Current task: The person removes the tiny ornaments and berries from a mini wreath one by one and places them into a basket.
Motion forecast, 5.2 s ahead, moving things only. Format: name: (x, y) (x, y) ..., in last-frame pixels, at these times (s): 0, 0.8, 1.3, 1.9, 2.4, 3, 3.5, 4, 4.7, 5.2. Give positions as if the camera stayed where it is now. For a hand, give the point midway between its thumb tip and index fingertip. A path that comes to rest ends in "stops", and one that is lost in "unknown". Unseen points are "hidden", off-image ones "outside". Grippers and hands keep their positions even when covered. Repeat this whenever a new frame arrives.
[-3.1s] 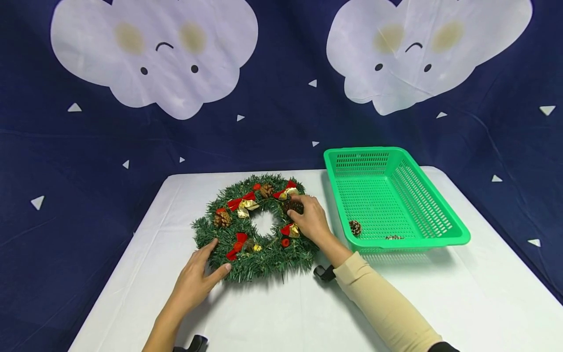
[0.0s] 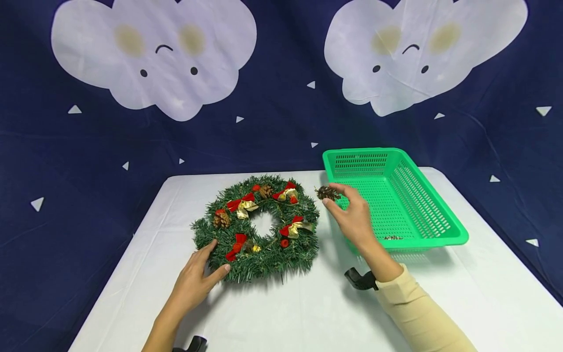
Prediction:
dark brown pine cone with white tips: (329, 194) (353, 190) (368, 190) (381, 189) (383, 188) (381, 192) (378, 195) (374, 202) (369, 207) (368, 216)
right hand: (328, 192) (352, 190) (367, 188) (379, 187) (382, 185) (379, 188) (376, 192) (371, 199) (368, 206) (368, 205)

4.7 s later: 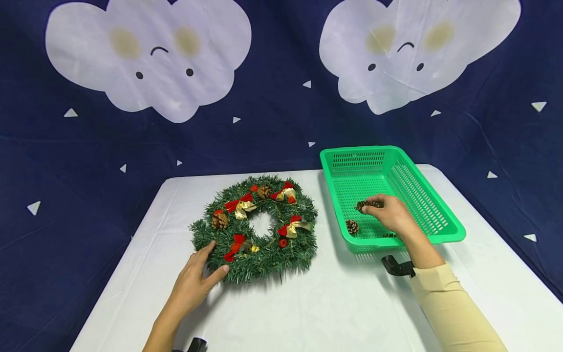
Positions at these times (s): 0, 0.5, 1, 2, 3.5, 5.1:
right hand: (365, 205) (366, 203) (366, 200) (356, 187) (299, 182) (269, 174)

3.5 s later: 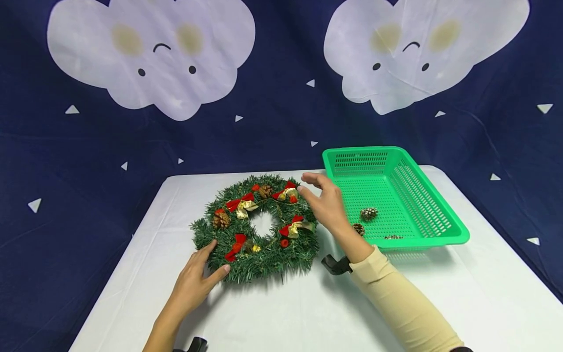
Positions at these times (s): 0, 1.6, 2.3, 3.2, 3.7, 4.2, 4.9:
right hand: (301, 182) (271, 173) (265, 172) (263, 183) (264, 186) stops

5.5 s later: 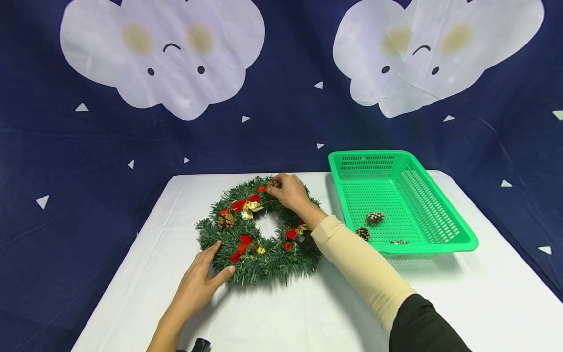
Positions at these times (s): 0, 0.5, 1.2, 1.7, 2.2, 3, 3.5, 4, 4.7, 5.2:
golden brown pine cone: (274, 185) (276, 181) (275, 175) (275, 173) (283, 175) (303, 184) (321, 184) (339, 186) (369, 185) (382, 187)
right hand: (271, 184) (273, 180) (273, 172) (274, 170) (283, 172) (303, 181) (321, 182) (340, 184) (369, 183) (383, 184)

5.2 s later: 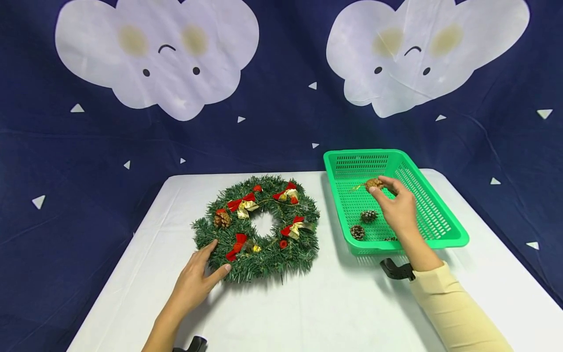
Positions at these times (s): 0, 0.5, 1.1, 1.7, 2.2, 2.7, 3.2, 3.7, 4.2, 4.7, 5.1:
golden brown pine cone: (375, 185) (381, 186) (377, 191) (374, 197) (370, 201) (353, 224) stops
right hand: (376, 182) (382, 183) (379, 188) (374, 194) (371, 198) (369, 199) (369, 197) (367, 193) (365, 191) (358, 190) (351, 191)

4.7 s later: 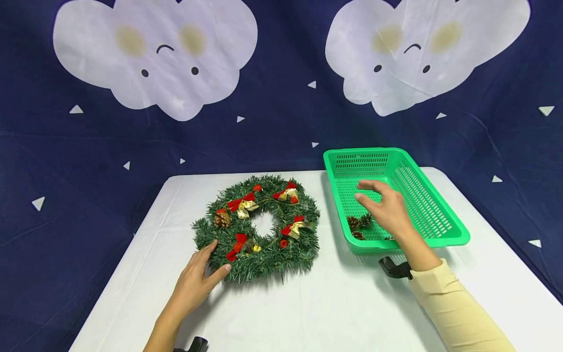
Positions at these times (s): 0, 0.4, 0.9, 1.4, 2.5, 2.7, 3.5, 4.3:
right hand: (358, 189) (351, 190) (341, 192) (327, 192) (296, 200) (291, 202) (271, 208) (254, 207)

